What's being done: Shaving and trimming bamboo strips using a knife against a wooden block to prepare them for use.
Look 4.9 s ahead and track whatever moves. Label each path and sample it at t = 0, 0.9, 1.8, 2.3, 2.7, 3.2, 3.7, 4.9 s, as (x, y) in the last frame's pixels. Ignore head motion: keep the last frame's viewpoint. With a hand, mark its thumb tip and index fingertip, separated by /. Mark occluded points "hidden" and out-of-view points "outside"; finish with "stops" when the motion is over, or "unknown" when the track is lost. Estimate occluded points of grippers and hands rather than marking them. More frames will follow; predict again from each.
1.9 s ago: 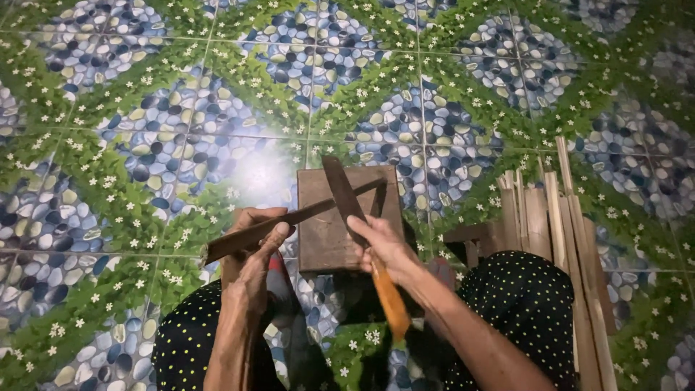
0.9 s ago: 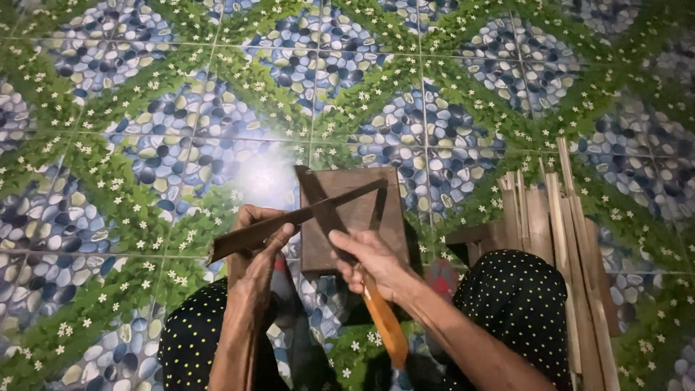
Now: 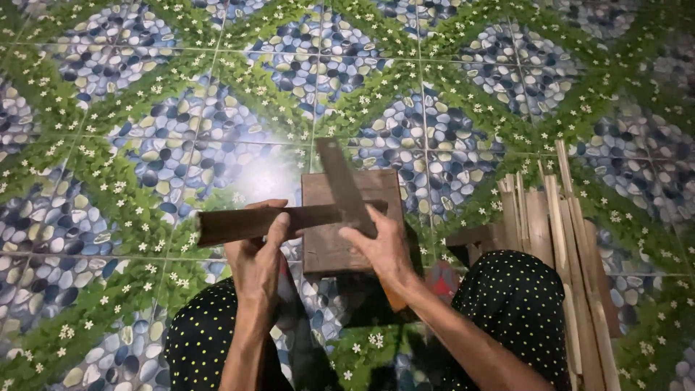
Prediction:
orange-handled knife: (363, 226) (408, 199) (423, 230) (398, 244) (375, 259) (379, 251) (380, 251) (358, 256)
split bamboo strip: (285, 219) (423, 154) (227, 212) (264, 213) (270, 207) (264, 218) stops
left hand: (290, 214)/(285, 203) (364, 238)/(369, 229) (210, 208)/(229, 199) (269, 209)/(277, 199) (285, 204)/(291, 197) (270, 207)/(268, 200) (269, 212)/(266, 205) (274, 216)/(273, 211)
right hand: (339, 231)/(349, 211) (422, 170)/(402, 153) (420, 195)/(419, 203) (386, 218)/(382, 216) (364, 233)/(369, 228) (367, 229)/(371, 232) (368, 229)/(371, 240) (345, 230)/(350, 247)

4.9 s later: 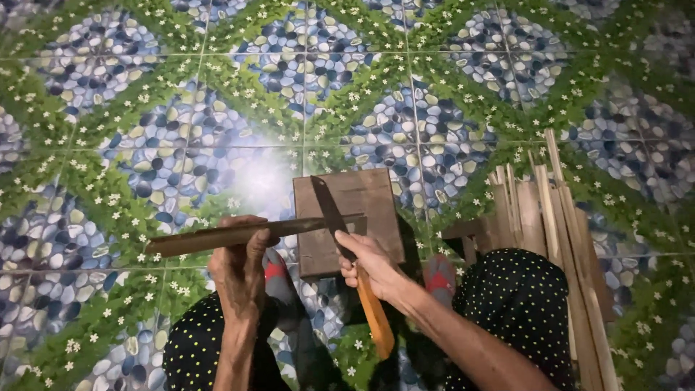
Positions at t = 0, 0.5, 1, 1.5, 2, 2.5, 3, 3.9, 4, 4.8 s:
orange-handled knife: (352, 261) (355, 265) (355, 266) (372, 255) (364, 261) (353, 262) (381, 256) (376, 258) (374, 259) (368, 265)
split bamboo strip: (256, 231) (257, 237) (258, 240) (254, 233) (243, 237) (239, 234) (246, 235) stops
left hand: (263, 232)/(262, 227) (266, 232)/(267, 228) (268, 235)/(268, 229) (261, 235)/(259, 228) (246, 230)/(242, 229) (240, 229)/(245, 253) (258, 229)/(252, 224) (262, 238)/(251, 216) (264, 237)/(247, 217) (272, 237)/(253, 220)
right hand: (338, 236)/(343, 252) (336, 236)/(341, 252) (333, 241)/(338, 256) (363, 232)/(365, 248) (350, 233)/(354, 246) (336, 237)/(340, 248) (366, 232)/(369, 243) (360, 238)/(363, 245) (360, 239)/(363, 250) (351, 245)/(354, 246)

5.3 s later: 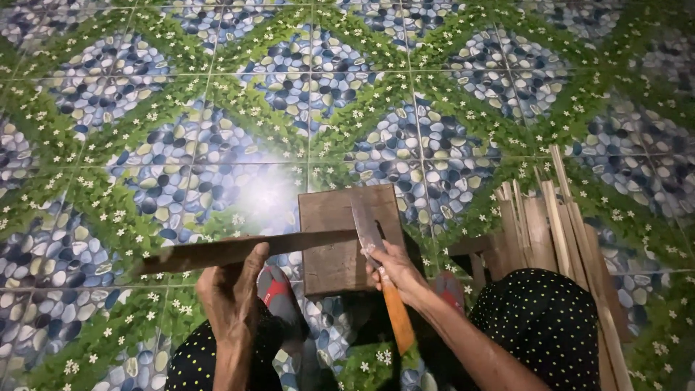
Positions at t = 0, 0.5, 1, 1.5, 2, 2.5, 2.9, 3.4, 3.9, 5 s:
orange-handled knife: (380, 267) (386, 267) (377, 272) (376, 276) (356, 278) (379, 266) (391, 275) (384, 285) (378, 278) (345, 290)
left hand: (260, 249)/(257, 245) (255, 247)/(255, 237) (264, 253)/(260, 244) (271, 253)/(263, 244) (278, 254)/(273, 246) (279, 253)/(273, 245) (261, 250)/(256, 233) (259, 252)/(246, 238) (245, 244)/(228, 240) (257, 241)/(243, 241)
right hand: (366, 250)/(367, 251) (376, 246)/(376, 242) (365, 248)/(371, 260) (359, 248)/(365, 258) (341, 257)/(343, 266) (362, 251)/(371, 242) (378, 255)/(382, 262) (369, 260)/(370, 265) (361, 250)/(363, 261) (326, 264)/(329, 276)

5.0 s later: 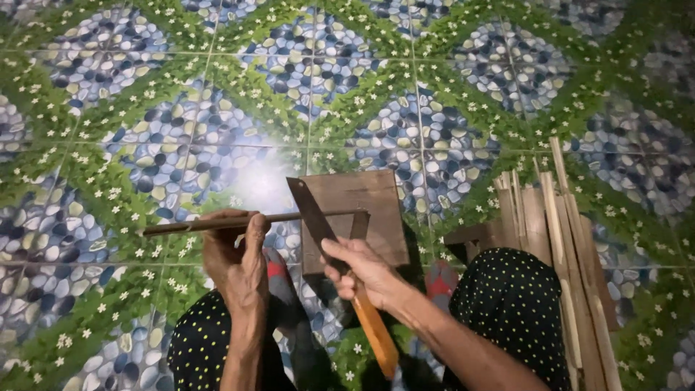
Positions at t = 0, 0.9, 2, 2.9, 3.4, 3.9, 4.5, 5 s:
orange-handled knife: (343, 269) (398, 224) (412, 212) (388, 252) (382, 256) (363, 264) stops
split bamboo strip: (254, 220) (378, 230) (257, 215) (271, 223) (260, 228) (267, 225) (274, 224) (263, 230)
left hand: (258, 214)/(243, 214) (367, 275)/(376, 248) (300, 216)/(302, 209) (286, 222)/(282, 221) (273, 220)/(264, 215) (282, 218)/(275, 214) (290, 218)/(284, 214) (280, 218)/(268, 218)
right hand: (325, 244)/(328, 256) (383, 202)/(372, 189) (393, 192)/(387, 183) (377, 228)/(379, 234) (369, 229)/(368, 235) (350, 234)/(352, 241) (339, 238)/(340, 245) (343, 241)/(343, 245)

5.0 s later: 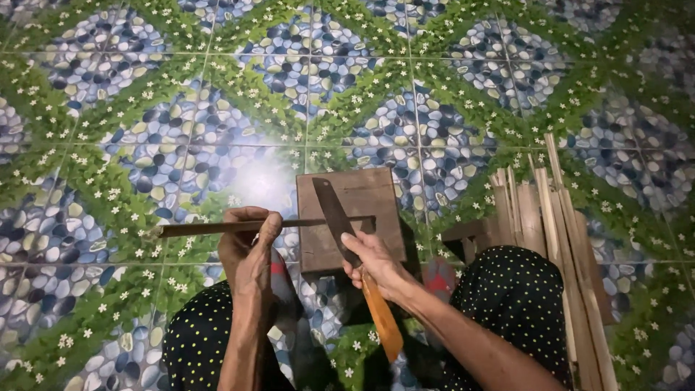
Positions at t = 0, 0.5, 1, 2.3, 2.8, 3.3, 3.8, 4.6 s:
orange-handled knife: (357, 263) (382, 264) (380, 264) (358, 274) (368, 262) (353, 260) stops
split bamboo strip: (261, 226) (260, 222) (262, 221) (262, 225) (281, 220) (267, 222) stops
left hand: (278, 215)/(266, 215) (272, 212)/(252, 204) (275, 215)/(254, 208) (276, 217)/(254, 211) (292, 223)/(268, 211) (280, 220)/(260, 215) (265, 211)/(249, 210) (276, 213)/(261, 206)
right hand: (341, 237)/(341, 241) (372, 237)/(371, 245) (370, 237)/(371, 243) (346, 238)/(355, 250) (355, 230)/(360, 240) (340, 229)/(341, 238) (342, 228)/(345, 241) (337, 232)/(339, 242)

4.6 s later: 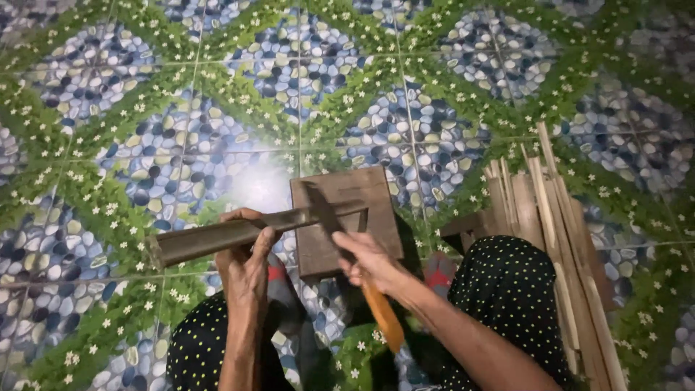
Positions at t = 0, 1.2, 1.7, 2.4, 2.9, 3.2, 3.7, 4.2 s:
orange-handled knife: (353, 263) (376, 243) (374, 271) (366, 268) (374, 251) (381, 241) stops
split bamboo strip: (258, 228) (284, 228) (255, 226) (258, 230) (252, 216) (266, 219) (253, 224) (253, 224)
left hand: (268, 217)/(253, 210) (299, 214)/(292, 205) (257, 203)/(249, 213) (272, 214)/(257, 219) (257, 226)/(242, 206) (273, 223)/(261, 214) (256, 223)/(254, 211) (263, 223)/(260, 212)
right hand: (333, 232)/(336, 241) (353, 217)/(358, 225) (359, 242)/(357, 249) (348, 237)/(349, 242) (359, 227)/(359, 232) (369, 217)/(368, 213) (366, 224)/(372, 214) (361, 222)/(363, 202)

